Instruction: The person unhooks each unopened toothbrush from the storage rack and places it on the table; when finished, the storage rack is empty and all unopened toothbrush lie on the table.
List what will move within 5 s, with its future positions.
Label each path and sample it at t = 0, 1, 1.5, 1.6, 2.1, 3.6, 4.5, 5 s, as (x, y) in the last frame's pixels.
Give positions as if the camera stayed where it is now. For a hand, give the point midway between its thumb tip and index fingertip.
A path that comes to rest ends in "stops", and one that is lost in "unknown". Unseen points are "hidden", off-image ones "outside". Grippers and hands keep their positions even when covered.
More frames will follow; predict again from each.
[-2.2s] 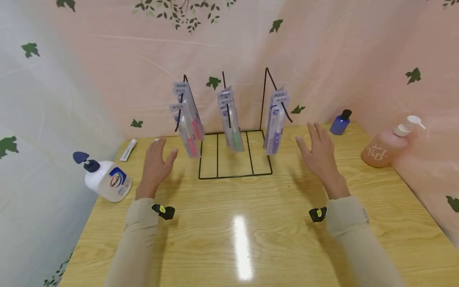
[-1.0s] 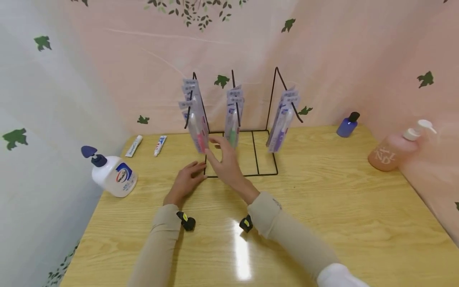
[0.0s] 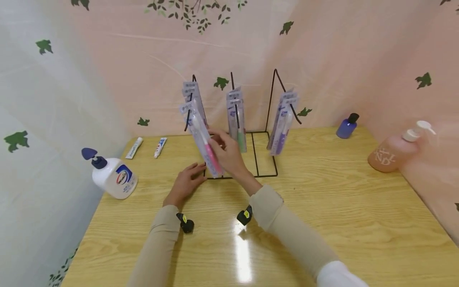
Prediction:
packaged pink toothbrush: (203, 140) (214, 193) (220, 222) (220, 225) (222, 228) stops
packaged pink toothbrush: (196, 108) (196, 108) (196, 108) (196, 108) (196, 108) (194, 114) (206, 149) (207, 162)
right hand: (208, 135) (218, 184) (224, 209) (225, 212) (227, 213) (198, 113) (206, 135) (206, 149)

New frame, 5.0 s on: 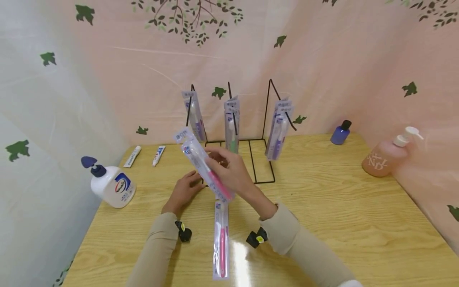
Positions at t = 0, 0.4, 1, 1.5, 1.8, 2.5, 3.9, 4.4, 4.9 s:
packaged pink toothbrush: (207, 166) (234, 194) (240, 233) (239, 239) stops
packaged purple toothbrush: (194, 115) (194, 115) (194, 115) (194, 115) (194, 115) (193, 118) (201, 163) (214, 175) (253, 207)
right hand: (206, 155) (235, 177) (242, 212) (233, 199) (208, 163) (201, 117) (203, 153) (218, 165) (255, 191)

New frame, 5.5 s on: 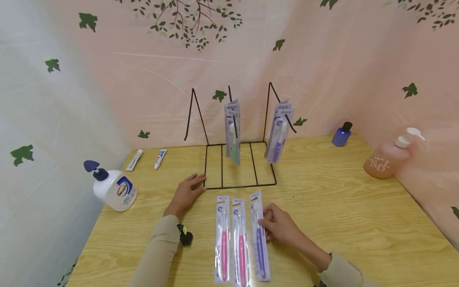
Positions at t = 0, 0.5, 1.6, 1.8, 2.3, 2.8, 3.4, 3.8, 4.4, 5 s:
packaged green toothbrush: (233, 139) (233, 139) (236, 153) (240, 162) (251, 183) (277, 223) (276, 241) (273, 244) stops
right hand: (261, 218) (256, 189) (241, 137) (244, 146) (256, 164) (279, 196) (278, 214) (276, 208) (241, 135) (240, 124)

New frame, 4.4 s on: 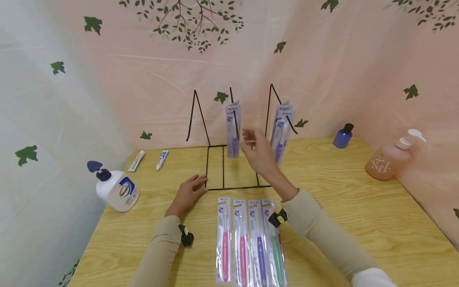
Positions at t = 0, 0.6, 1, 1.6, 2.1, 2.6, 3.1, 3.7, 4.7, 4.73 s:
packaged purple toothbrush: (233, 132) (234, 134) (239, 150) (248, 173) (281, 206) (295, 233) (293, 249) stops
right hand: (243, 136) (241, 125) (243, 134) (253, 157) (283, 183) (295, 207) (294, 210) (252, 154) (238, 121) (238, 122)

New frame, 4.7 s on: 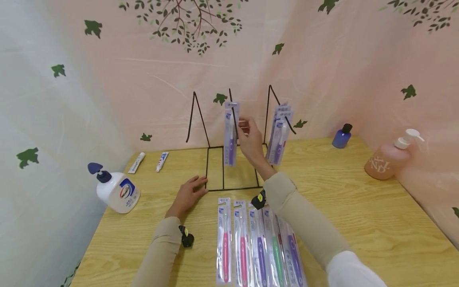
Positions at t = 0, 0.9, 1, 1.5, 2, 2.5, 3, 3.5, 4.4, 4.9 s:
packaged purple toothbrush: (231, 134) (242, 174) (243, 176) (269, 191) (308, 219) (307, 238) stops
packaged purple toothbrush: (279, 139) (279, 139) (279, 139) (279, 139) (279, 139) (279, 139) (279, 139) (279, 139) (283, 151) (293, 165)
right hand: (237, 123) (246, 155) (247, 158) (273, 171) (309, 194) (306, 211) (306, 207) (292, 148) (290, 143) (299, 158)

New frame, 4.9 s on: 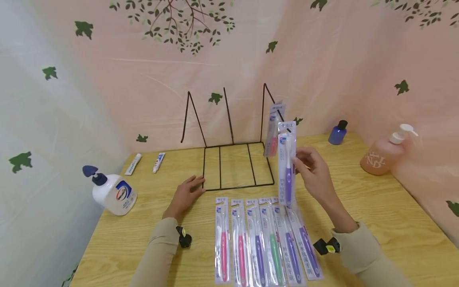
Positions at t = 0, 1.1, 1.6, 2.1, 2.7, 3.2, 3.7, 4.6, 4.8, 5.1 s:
packaged purple toothbrush: (287, 163) (320, 224) (319, 232) stops
packaged pink toothbrush: (273, 132) (273, 132) (273, 132) (273, 132) (273, 132) (272, 132) (276, 143) (309, 175) (321, 187) (337, 206)
right hand: (294, 155) (320, 204) (318, 213) (312, 174) (284, 125) (282, 123) (283, 128) (316, 156) (328, 165) (339, 181)

